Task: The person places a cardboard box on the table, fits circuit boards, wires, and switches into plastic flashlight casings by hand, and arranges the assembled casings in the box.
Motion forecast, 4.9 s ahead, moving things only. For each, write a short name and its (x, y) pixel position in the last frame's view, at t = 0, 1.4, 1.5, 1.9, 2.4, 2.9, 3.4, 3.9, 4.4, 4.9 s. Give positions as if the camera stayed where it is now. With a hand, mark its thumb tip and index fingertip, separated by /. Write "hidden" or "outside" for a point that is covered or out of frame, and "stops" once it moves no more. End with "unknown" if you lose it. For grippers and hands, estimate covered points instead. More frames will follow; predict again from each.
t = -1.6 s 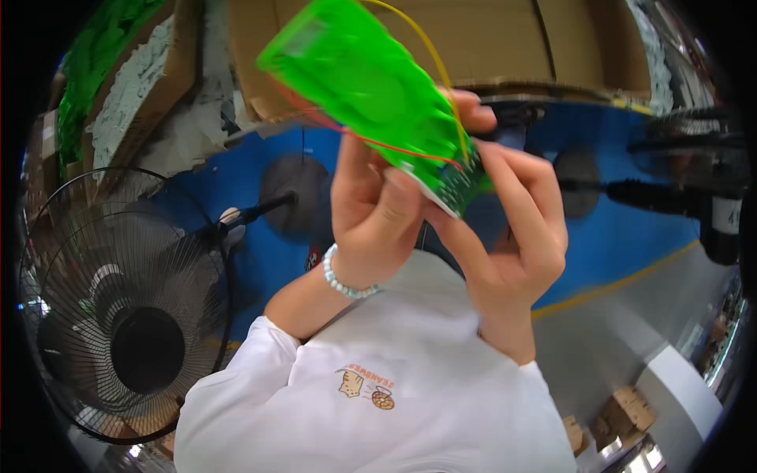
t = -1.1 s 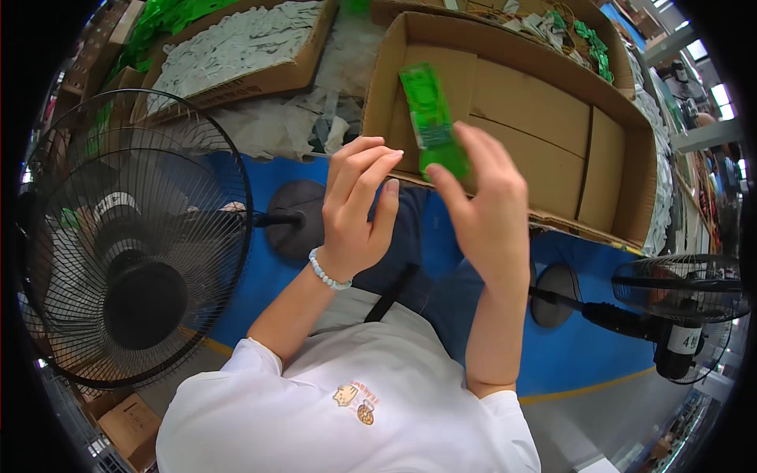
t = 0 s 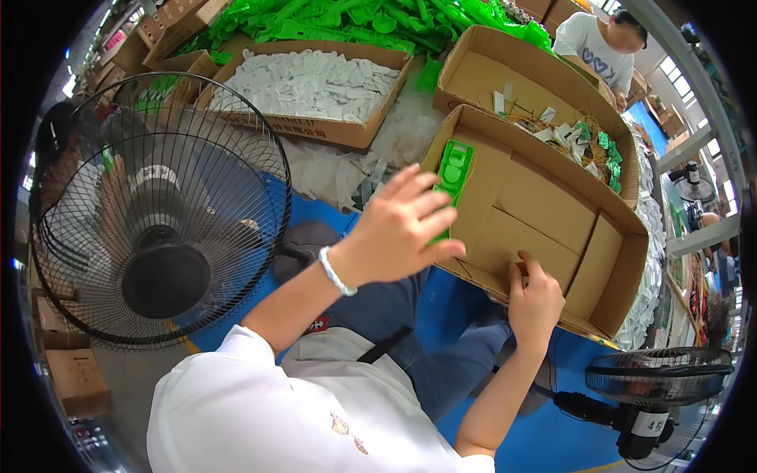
green flashlight casing: hidden hidden hidden hidden (549, 48) (608, 9) (579, 199) (542, 116) (588, 176) (577, 196)
left hand: (457, 244)/(446, 211) (567, 109)/(575, 104) (571, 130)/(583, 123) (453, 40)/(452, 36) (534, 44)/(539, 24) (583, 12)/outside (579, 162)/(585, 116) (537, 81)/(564, 107) (571, 186)/(583, 156) (566, 208)/(576, 177)
right hand: (522, 265)/(525, 256) (524, 251)/(523, 258) (520, 254)/(521, 257) (525, 261)/(523, 262) (516, 261)/(516, 266) (519, 258)/(521, 264) (571, 268)/(605, 230) (561, 219)/(562, 210) (630, 187)/(628, 183) (625, 171)/(625, 169)

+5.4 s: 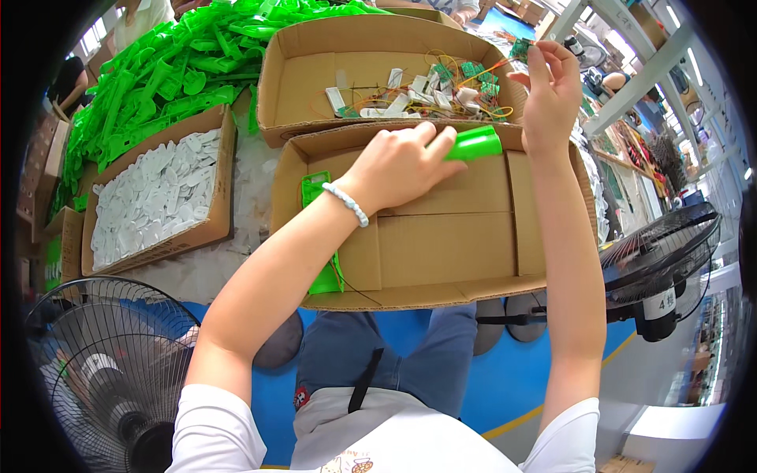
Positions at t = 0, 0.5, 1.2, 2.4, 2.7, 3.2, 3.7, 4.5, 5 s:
green flashlight casing: (461, 147) (409, 115) (409, 100) (424, 101) (418, 98) (425, 105) (422, 97) (413, 98) (415, 102)
circuit board with wires and white light strip: (522, 51) (495, 97) (410, 131) (430, 122) (434, 115) (434, 118) (436, 114) (433, 116) (409, 132)
left hand: (451, 167)/(445, 132) (395, 78)/(423, 106) (396, 84)/(414, 75) (417, 112)/(428, 112) (419, 118)/(425, 111) (422, 122)/(429, 111) (425, 116)/(431, 102) (410, 107)/(423, 104) (397, 102)/(402, 78)
right hand: (530, 48)/(531, 44) (507, 88)/(493, 80) (433, 127)/(424, 116) (451, 118)/(445, 107) (453, 117)/(448, 103) (453, 119)/(445, 108) (456, 114)/(448, 105) (452, 118)/(445, 110) (433, 130)/(427, 120)

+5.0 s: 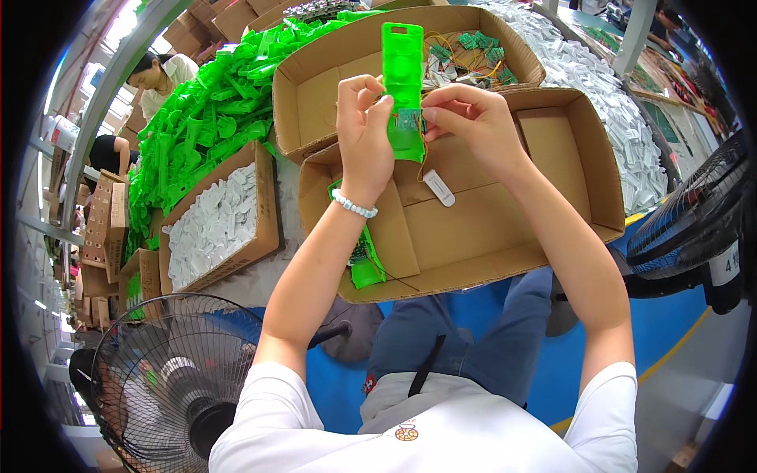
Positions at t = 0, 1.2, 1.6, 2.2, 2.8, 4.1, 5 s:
left hand: (385, 97)/(383, 73) (391, 112)/(389, 71) (382, 110)/(385, 70) (385, 107)/(385, 67) (385, 112)/(383, 71) (388, 111)/(398, 73) (383, 104)/(387, 63)
right hand: (430, 112)/(422, 104) (426, 116)/(423, 112) (421, 117)/(419, 117) (423, 117)/(413, 113) (424, 120)/(420, 123) (422, 119)/(416, 122) (458, 95)/(458, 84)

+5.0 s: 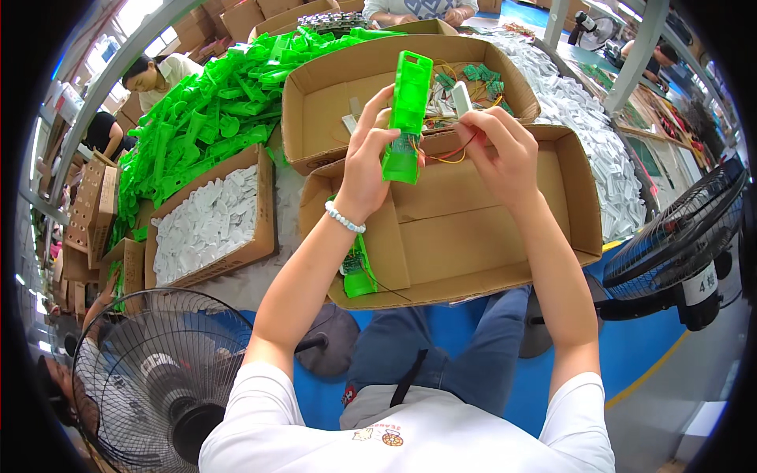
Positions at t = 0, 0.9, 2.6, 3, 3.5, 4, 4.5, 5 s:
green flashlight casing: (407, 116) (442, 141) (433, 134) (443, 140) (434, 137) (414, 122) (448, 132) (441, 132)
circuit board with wires and white light strip: (403, 144) (431, 168) (420, 168) (429, 173) (424, 171) (411, 157) (419, 164) (427, 170)
left hand: (392, 129)/(399, 91) (437, 156)/(442, 120) (417, 132)/(437, 153) (434, 142)/(443, 160) (420, 128)/(446, 146) (396, 115)/(424, 115) (445, 156)/(436, 115) (434, 144)/(437, 121)
right hand: (460, 128)/(462, 118) (485, 116)/(487, 104) (449, 136)/(431, 117) (447, 134)/(442, 112) (446, 129)/(450, 96) (427, 173)/(434, 95) (463, 136)/(453, 94) (467, 129)/(451, 98)

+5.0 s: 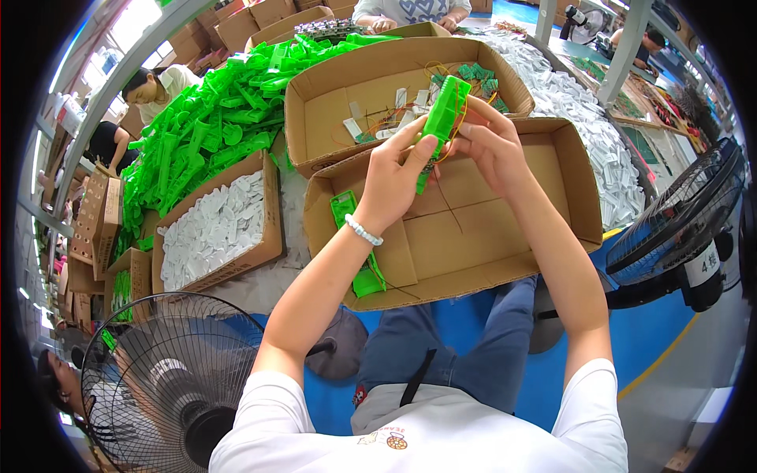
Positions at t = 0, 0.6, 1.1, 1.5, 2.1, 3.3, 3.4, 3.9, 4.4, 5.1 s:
green flashlight casing: (440, 128) (438, 144) (441, 142) (448, 144) (444, 129) (474, 322) (452, 311) (399, 341) (360, 369) (418, 304)
circuit board with wires and white light strip: (428, 166) (425, 175) (431, 177) (438, 178) (449, 159) (444, 329) (443, 345) (402, 364) (361, 391) hidden
left hand: (434, 139)/(436, 118) (421, 136)/(430, 106) (425, 140)/(432, 110) (433, 141)/(429, 106) (410, 106)/(412, 85) (461, 342)/(474, 295) (431, 328)/(445, 281) (386, 339)/(409, 330) (353, 374)/(371, 351) (385, 299)/(399, 244)
right hand: (465, 123)/(448, 96) (455, 128)/(448, 109) (467, 127)/(455, 96) (453, 135)/(448, 106) (439, 113)/(432, 96) (470, 329)/(477, 305) (449, 322)/(452, 295) (273, 235)/(266, 227) (238, 222)/(229, 220) (480, 344)/(488, 307)

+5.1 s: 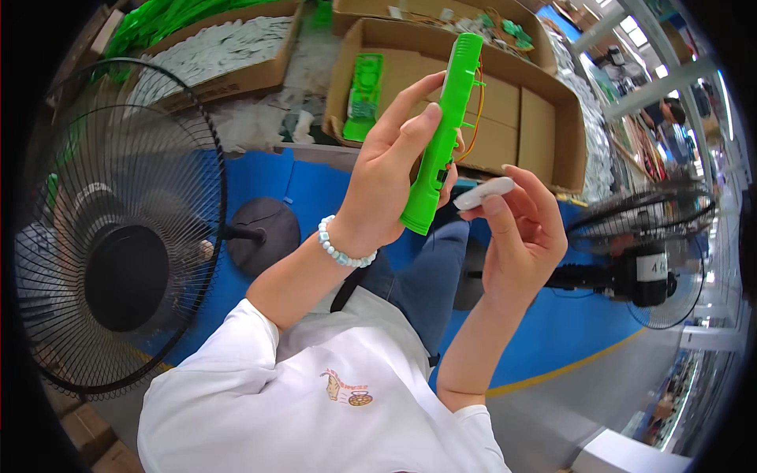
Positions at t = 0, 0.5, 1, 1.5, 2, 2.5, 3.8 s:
green flashlight casing: (444, 132) (493, 162) (493, 168) (490, 170) (463, 172) (461, 160) (397, 87)
circuit board with wires and white light strip: hidden hidden hidden hidden hidden (455, 186) (398, 100)
white oval switch cover: (484, 193) (489, 194) (487, 204) (483, 203) (460, 202) (441, 170) (386, 94)
left hand: (427, 104)/(443, 79) (493, 157)/(484, 118) (487, 174)/(483, 127) (478, 169)/(476, 127) (465, 166)/(462, 141) (434, 135)/(468, 145) (359, 112)/(366, 93)
right hand: (491, 194)/(508, 159) (492, 199)/(504, 174) (493, 201)/(493, 192) (490, 194)/(489, 197) (468, 189)/(468, 187) (453, 197)/(475, 167) (418, 127)/(415, 113)

